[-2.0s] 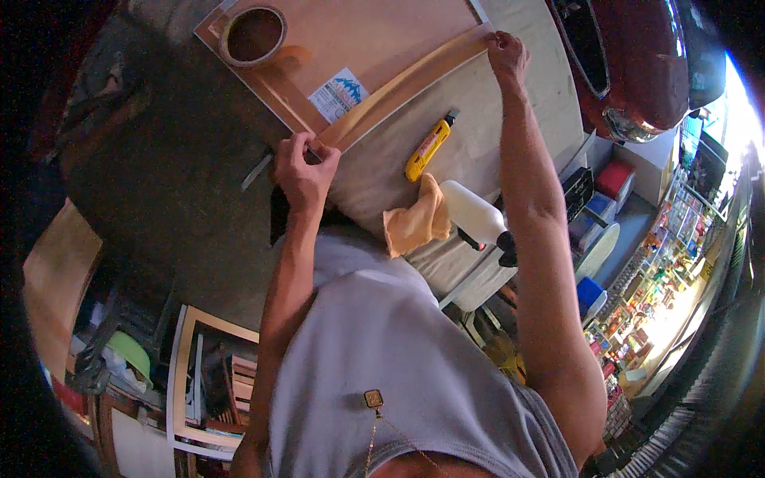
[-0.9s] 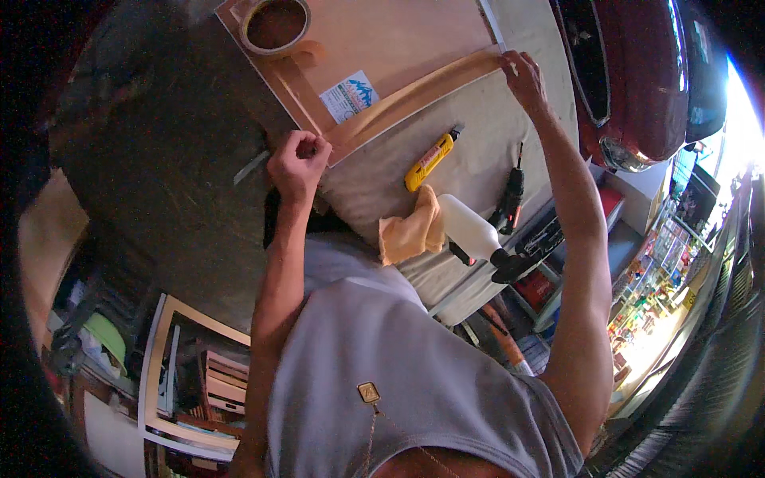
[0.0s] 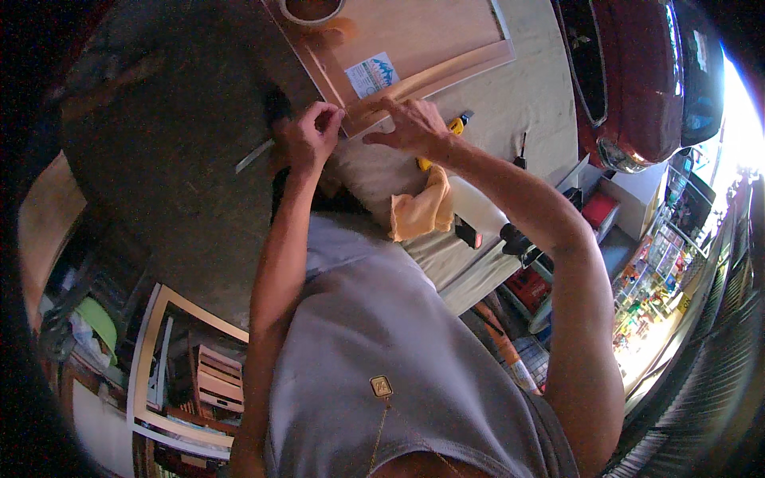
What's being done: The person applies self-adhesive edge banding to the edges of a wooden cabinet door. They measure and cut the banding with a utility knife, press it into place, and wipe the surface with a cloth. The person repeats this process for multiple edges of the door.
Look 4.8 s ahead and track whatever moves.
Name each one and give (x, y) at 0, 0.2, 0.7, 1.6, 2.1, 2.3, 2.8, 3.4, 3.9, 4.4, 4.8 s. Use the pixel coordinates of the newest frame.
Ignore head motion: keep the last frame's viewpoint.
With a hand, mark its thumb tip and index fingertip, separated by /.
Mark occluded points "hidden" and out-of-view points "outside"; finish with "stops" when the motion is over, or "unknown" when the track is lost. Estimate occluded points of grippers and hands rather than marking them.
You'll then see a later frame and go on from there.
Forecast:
yellow utility knife: (454, 128) (454, 128) (446, 146) (356, 126) (366, 139) (374, 127) (368, 104) (429, 145) (465, 122) stops
orange cloth: (423, 209) (423, 209) (423, 209) (423, 209) (423, 209) (423, 209) (423, 209) (423, 209) (423, 209) (413, 212) (416, 175)
left hand: (341, 109)/(334, 110) (345, 110)/(338, 109) (350, 111)/(338, 105) (342, 107)/(335, 103) (342, 106)/(335, 104) (342, 107)/(337, 102) (341, 105)/(335, 98) (345, 105)/(334, 97) (335, 114)/(328, 109) (411, 221)/(426, 187) (415, 165)/(430, 154)
right hand: (367, 142)/(378, 106) (337, 167)/(347, 136) (454, 121)/(472, 113) (355, 128)/(363, 120) (367, 147)/(370, 133) (366, 131)/(373, 112) (356, 110)/(365, 100) (425, 118)/(435, 106) (427, 159)/(447, 147) (428, 193)/(440, 173) (415, 190)/(427, 182)

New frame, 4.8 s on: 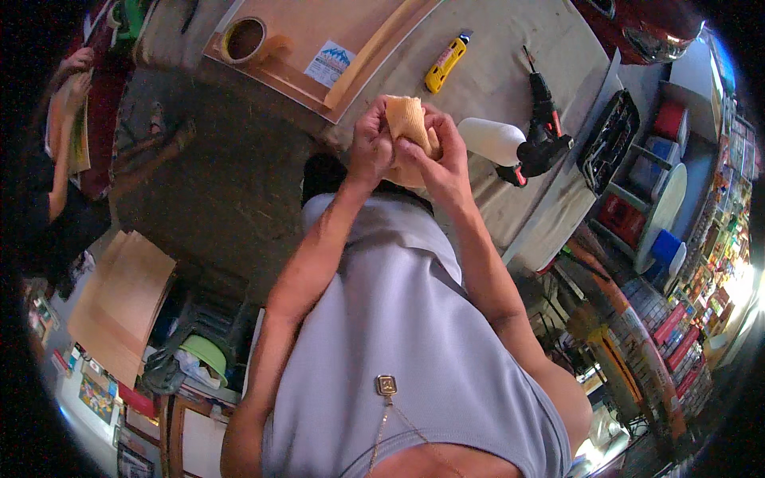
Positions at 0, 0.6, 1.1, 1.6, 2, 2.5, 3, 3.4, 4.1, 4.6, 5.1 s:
yellow utility knife: (446, 63) (446, 63) (446, 63) (446, 63) (446, 63) (446, 63) (446, 63) (446, 63) outside outside (496, 9)
orange cloth: (410, 131) (400, 117) (401, 125) (401, 146) (397, 142) (395, 123) (400, 83) (400, 130) (414, 123) stops
left hand: (398, 122)/(408, 106) (386, 84)/(387, 81) (360, 80)/(351, 74) (355, 76)/(349, 77) (351, 78)/(343, 81) (351, 78)/(343, 80) (358, 72)/(350, 73) (361, 69)/(353, 70) outside outside outside
right hand: (402, 145)/(414, 133) (399, 121)/(409, 97) (366, 104)/(369, 91) (354, 113)/(357, 101) (356, 93)/(365, 85) (374, 69)/(382, 65) (409, 31)/(419, 29) (417, 96)/(432, 85) outside outside (491, 18)/(495, 11)

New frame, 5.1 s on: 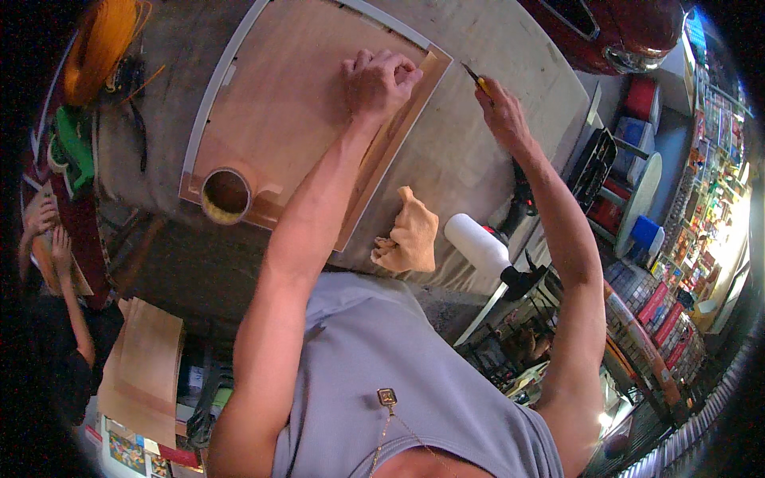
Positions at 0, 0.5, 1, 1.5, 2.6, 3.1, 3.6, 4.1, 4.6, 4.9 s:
yellow utility knife: (480, 84) (474, 130) stops
orange cloth: (408, 234) (395, 233) (395, 201) (407, 157) (394, 236) (386, 252) (394, 241) (402, 223) (442, 123) (439, 166)
left hand: (417, 70)/(406, 69) (381, 98)/(374, 85) (381, 111)/(372, 98) (380, 114)/(369, 104) (386, 105)/(372, 92) (383, 106)/(367, 94) (385, 109)/(369, 95) (381, 107)/(370, 96) (381, 109)/(370, 97) (378, 103)/(369, 91)
right hand: (475, 95)/(478, 83) (395, 223)/(407, 198) (387, 150)/(392, 141) (412, 100)/(417, 95) (357, 211)/(354, 197) (345, 233)/(343, 225) (344, 221)/(344, 206) (362, 184)/(366, 180) (435, 58)/(441, 59) (376, 145)/(379, 138)

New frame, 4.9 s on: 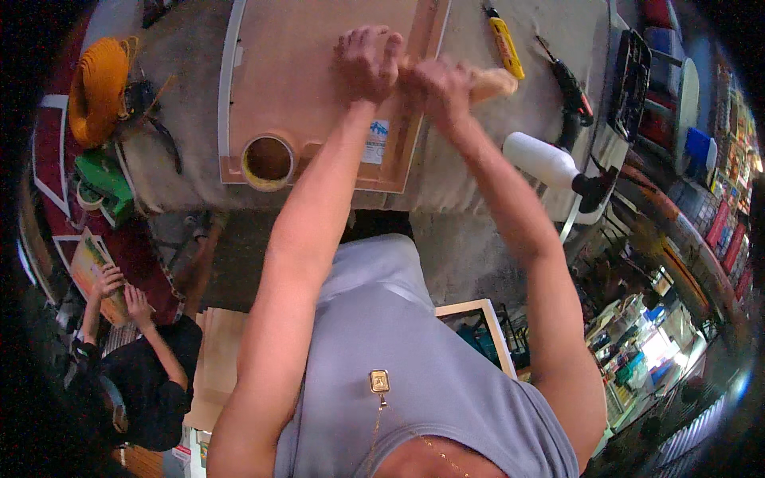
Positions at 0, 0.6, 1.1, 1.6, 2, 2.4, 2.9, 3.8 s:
yellow utility knife: (503, 44) (503, 44) (503, 44) (503, 44) (503, 44) (475, 101) (432, 186) (412, 201)
orange cloth: (480, 82) (505, 154) (489, 150) stops
left hand: (399, 37)/(386, 31) (398, 115)/(396, 83) (377, 184)/(371, 166) (362, 170)/(363, 162) (370, 186)/(373, 171) (373, 187)/(378, 176) (383, 182)/(384, 173) (385, 170)/(379, 165)
right hand: (411, 82)/(412, 74) (446, 157)/(449, 147) (397, 182)/(407, 148) (375, 174)/(397, 141) (464, 104)/(474, 95) (497, 30)/(500, 23) (427, 201)/(434, 178) (414, 219)/(419, 195)

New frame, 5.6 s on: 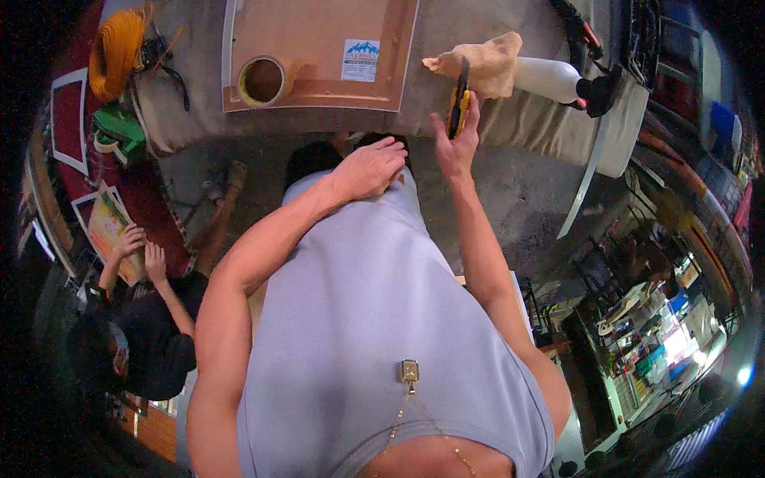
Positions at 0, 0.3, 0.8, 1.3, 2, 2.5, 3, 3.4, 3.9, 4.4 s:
yellow utility knife: (459, 104) (464, 42) (487, 10) stops
roll of brown tape: (264, 80) (264, 80) (264, 80) (264, 80) (264, 80) (290, 90) (259, 191) (218, 30) (230, 2) outside
left hand: (392, 179)/(391, 168) (376, 146)/(376, 139) (228, 83)/(219, 87) (247, 105)/(251, 109) (344, 299)/(374, 226) (347, 95)/(328, 37) (259, 117)/(271, 104) outside outside outside
right hand: (434, 115)/(470, 93) (458, 64)/(477, 32) (378, 91)/(410, 62) (396, 100)/(436, 90) (419, 258)/(424, 187) (416, 246)/(439, 242) (255, 202)/(270, 178) (222, 59)/(241, 53) (235, 22)/(248, 27) (232, 10)/(244, 13)

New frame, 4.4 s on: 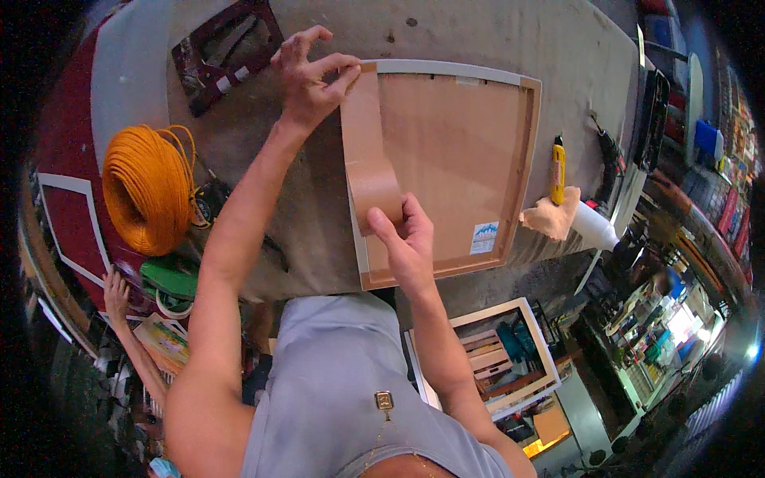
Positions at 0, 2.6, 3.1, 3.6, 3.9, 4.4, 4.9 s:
roll of brown tape: (377, 200) (378, 316) (375, 313) (375, 304) stops
right hand: (370, 212)/(372, 205) (370, 307)/(370, 307) (366, 308)/(369, 305) (375, 284)/(370, 295) (373, 291)/(375, 289) (357, 58)/(349, 48) (348, 60)/(351, 52)

